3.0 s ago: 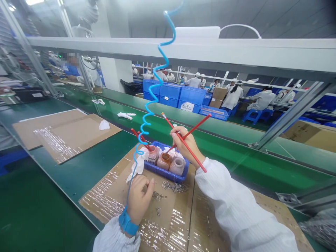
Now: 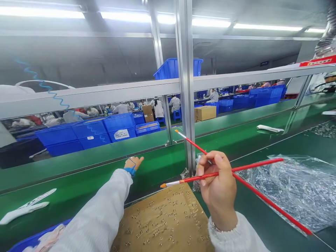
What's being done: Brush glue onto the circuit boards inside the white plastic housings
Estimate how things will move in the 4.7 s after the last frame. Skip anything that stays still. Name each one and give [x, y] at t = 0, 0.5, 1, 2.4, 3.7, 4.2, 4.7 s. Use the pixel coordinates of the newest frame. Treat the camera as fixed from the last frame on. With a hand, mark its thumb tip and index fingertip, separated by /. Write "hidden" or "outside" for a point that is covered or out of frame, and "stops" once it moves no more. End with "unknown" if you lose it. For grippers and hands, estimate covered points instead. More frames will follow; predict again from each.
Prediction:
pair of red glue brushes: [227, 172] [229, 181] [232, 182] [219, 230] [167, 245] [147, 246] outside
white plastic housing with circuit board: hidden [102, 160] hidden [94, 227] [77, 247] [62, 250] [60, 245]
left hand: [143, 164]/[141, 161] [128, 160]/[125, 156] unknown
right hand: [217, 155]/[210, 159] [212, 161]/[204, 167] [210, 163]/[203, 171] [201, 220]/[198, 217] [150, 230]/[152, 232] [141, 229]/[134, 238] [129, 246]/[124, 235]

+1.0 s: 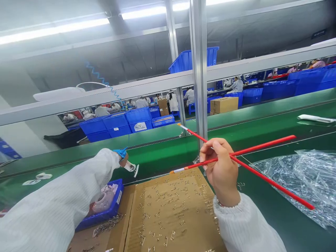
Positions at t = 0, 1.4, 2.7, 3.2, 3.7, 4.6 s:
pair of red glue brushes: [232, 155] [221, 197] [178, 198] [164, 198] [157, 209] [174, 202]
white plastic housing with circuit board: hidden [133, 177] [135, 179] [129, 179] [128, 177] [141, 181]
right hand: [214, 142]/[208, 148] [206, 188]/[204, 187] [166, 189]/[167, 190] [160, 188]/[155, 193] [152, 194]/[149, 188] [182, 200]/[163, 204]

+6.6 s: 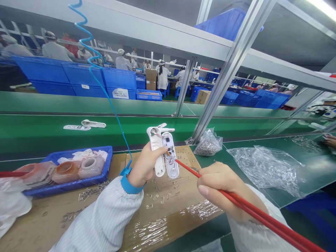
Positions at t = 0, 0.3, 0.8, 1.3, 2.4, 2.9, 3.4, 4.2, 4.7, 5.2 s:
pair of red glue brushes: [231, 197] [226, 195] [239, 184] [237, 173] [241, 174] [252, 173] [255, 185] [212, 183] [195, 183] [195, 183]
white plastic housing with circuit board: [163, 151] [163, 150] [162, 145] [185, 133] [183, 127] [206, 126] [189, 123] [196, 128] stops
white plastic housing with circuit board: [165, 128] [165, 128] [165, 128] [165, 128] [165, 128] [165, 128] [165, 128] [165, 137] [161, 142] [165, 147]
left hand: [171, 146]/[167, 142] [171, 146]/[166, 141] [166, 140]/[164, 137] [181, 131]/[179, 128] [180, 126]/[178, 125] [196, 125]/[195, 125] [184, 120]/[181, 115] [167, 134]/[164, 130] [158, 137]/[158, 132] [161, 141]/[161, 137]
right hand: [201, 188]/[219, 201] [195, 190]/[219, 196] [211, 180]/[230, 191] [217, 163]/[207, 166] [228, 169]/[230, 176] [255, 181]/[253, 191] [241, 177]/[233, 177] unknown

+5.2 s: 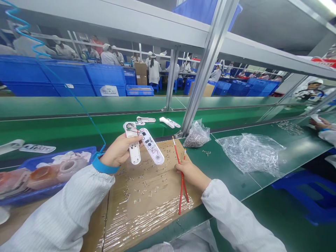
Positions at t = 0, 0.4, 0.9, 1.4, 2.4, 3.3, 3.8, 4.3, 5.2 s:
pair of red glue brushes: [182, 175] [189, 163] [181, 153] [182, 151] [178, 154] [239, 160] [220, 163] [222, 174] [201, 185]
white plastic housing with circuit board: [143, 143] [148, 138] [152, 136] [151, 137] [150, 134] [154, 157] [155, 159] [149, 155] [145, 151]
left hand: [144, 137]/[143, 133] [149, 132]/[146, 129] [158, 131]/[150, 130] [157, 131]/[148, 130] [155, 127]/[146, 128] [159, 148]/[155, 144] [160, 153]/[155, 152] [154, 147]/[149, 145] [148, 139]/[141, 137]
right hand: [178, 167]/[179, 171] [187, 160]/[184, 164] [177, 149]/[175, 152] [174, 147]/[177, 151] [172, 144]/[172, 150] [250, 155]/[220, 154] [208, 154]/[194, 165] [214, 179]/[212, 190] [198, 192]/[193, 193]

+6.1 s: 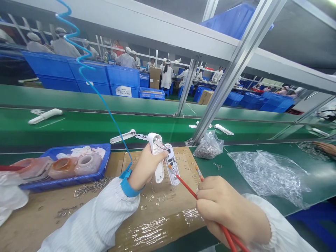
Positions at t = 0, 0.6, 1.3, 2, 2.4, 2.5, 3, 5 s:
pair of red glue brushes: [215, 216] [250, 185] [234, 191] [265, 191] [267, 197] [266, 198] [271, 195] [306, 195]
white plastic housing with circuit board: [164, 158] [174, 158] [174, 152] [170, 145] [165, 115] [169, 119] [184, 130] [184, 130]
white plastic housing with circuit board: [129, 135] [129, 135] [129, 135] [129, 135] [129, 135] [129, 135] [182, 132] [177, 154]
left hand: [169, 150]/[163, 147] [175, 148]/[168, 145] [173, 145]/[166, 142] [167, 137]/[162, 134] [146, 115]/[145, 116] unknown
right hand: [210, 216]/[219, 221] [225, 178]/[225, 184] [209, 182]/[213, 192] [261, 186]/[256, 188] [255, 191]/[253, 194] [255, 193]/[253, 197] [263, 188]/[257, 191] outside

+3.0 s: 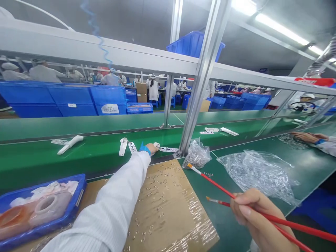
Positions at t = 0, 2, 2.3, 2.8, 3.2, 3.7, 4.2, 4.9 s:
pair of red glue brushes: [252, 210] [269, 217] [236, 212] [235, 217] [229, 221] [179, 206] [161, 208] [171, 198]
white plastic housing with circuit board: [163, 148] [123, 195] [132, 207] [117, 208] [112, 212] hidden hidden hidden
left hand: [162, 143]/[160, 142] [146, 170]/[140, 163] [149, 182]/[145, 171] [139, 178]/[135, 171] [137, 178]/[132, 170] [105, 154]/[102, 152] [98, 154]/[96, 152] [104, 154]/[101, 151]
right hand: [243, 203]/[239, 207] [313, 245]/[299, 232] [223, 203]/[225, 205] [234, 218]/[230, 223] [210, 211]/[218, 233] [170, 194]/[166, 197] [158, 200]/[155, 205] [168, 190]/[164, 196]

